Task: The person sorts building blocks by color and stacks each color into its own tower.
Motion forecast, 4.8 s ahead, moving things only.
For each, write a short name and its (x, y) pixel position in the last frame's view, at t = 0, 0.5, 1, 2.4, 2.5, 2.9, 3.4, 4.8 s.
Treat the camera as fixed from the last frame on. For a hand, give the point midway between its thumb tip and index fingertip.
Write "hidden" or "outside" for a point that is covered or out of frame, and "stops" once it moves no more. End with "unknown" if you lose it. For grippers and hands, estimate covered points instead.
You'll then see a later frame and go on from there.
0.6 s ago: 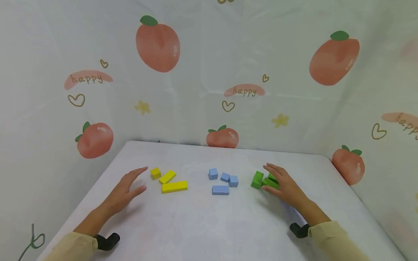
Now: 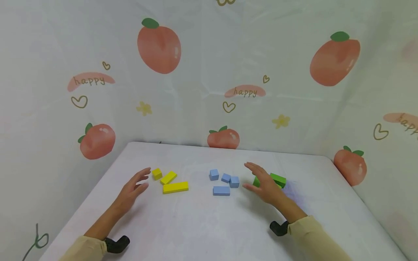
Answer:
left hand: (147, 177) (148, 176) (152, 175) (158, 180) (158, 180) (159, 180) (161, 185) (162, 190)
right hand: (242, 176) (224, 176) (212, 175) (184, 179) (183, 180) (181, 182) (182, 185) (183, 192)

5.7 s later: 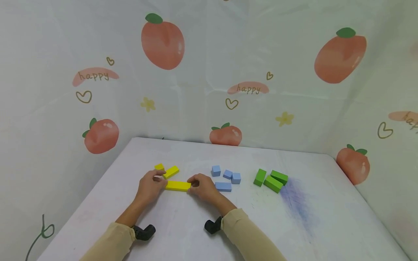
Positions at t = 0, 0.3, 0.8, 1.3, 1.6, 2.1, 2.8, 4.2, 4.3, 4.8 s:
medium yellow block: (171, 172) (171, 172) (171, 172) (171, 172) (171, 172) (170, 172) (173, 178) (174, 183) stops

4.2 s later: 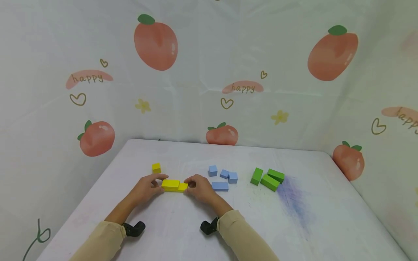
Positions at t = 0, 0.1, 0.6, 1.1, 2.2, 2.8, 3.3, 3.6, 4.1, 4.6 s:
left hand: (163, 185) (163, 185) (163, 186) (158, 179) (153, 165) stops

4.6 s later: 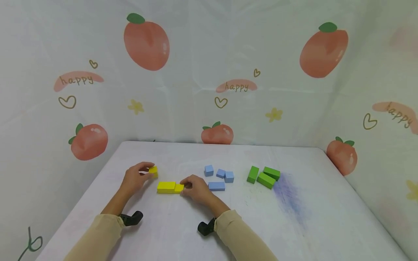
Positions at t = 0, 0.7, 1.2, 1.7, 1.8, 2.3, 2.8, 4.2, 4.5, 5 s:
yellow cube: (153, 173) (157, 177) (158, 182) stops
left hand: (149, 170) (153, 177) (155, 180) (157, 182) (157, 182) (156, 179) (156, 177) (196, 188) (202, 185) (209, 183)
right hand: (178, 190) (178, 190) (178, 189) (178, 190) (178, 190) (178, 190) (178, 190) (206, 195) (215, 190) (221, 185)

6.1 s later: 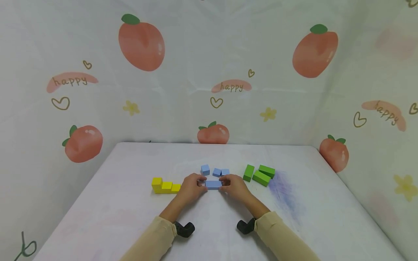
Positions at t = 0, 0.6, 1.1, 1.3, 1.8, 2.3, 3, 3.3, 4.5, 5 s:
light blue cube: (205, 170) (205, 170) (205, 170) (205, 170) (205, 170) (205, 170) (205, 170) (205, 170) (215, 175) (216, 180)
right hand: (217, 186) (217, 186) (219, 179) (219, 173) (213, 166) (209, 167) (205, 169) (205, 169) (215, 176) (216, 181)

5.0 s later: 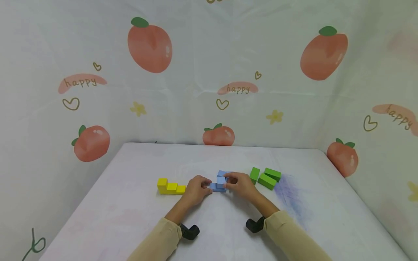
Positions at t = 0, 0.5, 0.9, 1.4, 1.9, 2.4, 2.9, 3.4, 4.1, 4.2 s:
right hand: (221, 182) (222, 184) (223, 184) (224, 182) (229, 173) (228, 174) (229, 174) stops

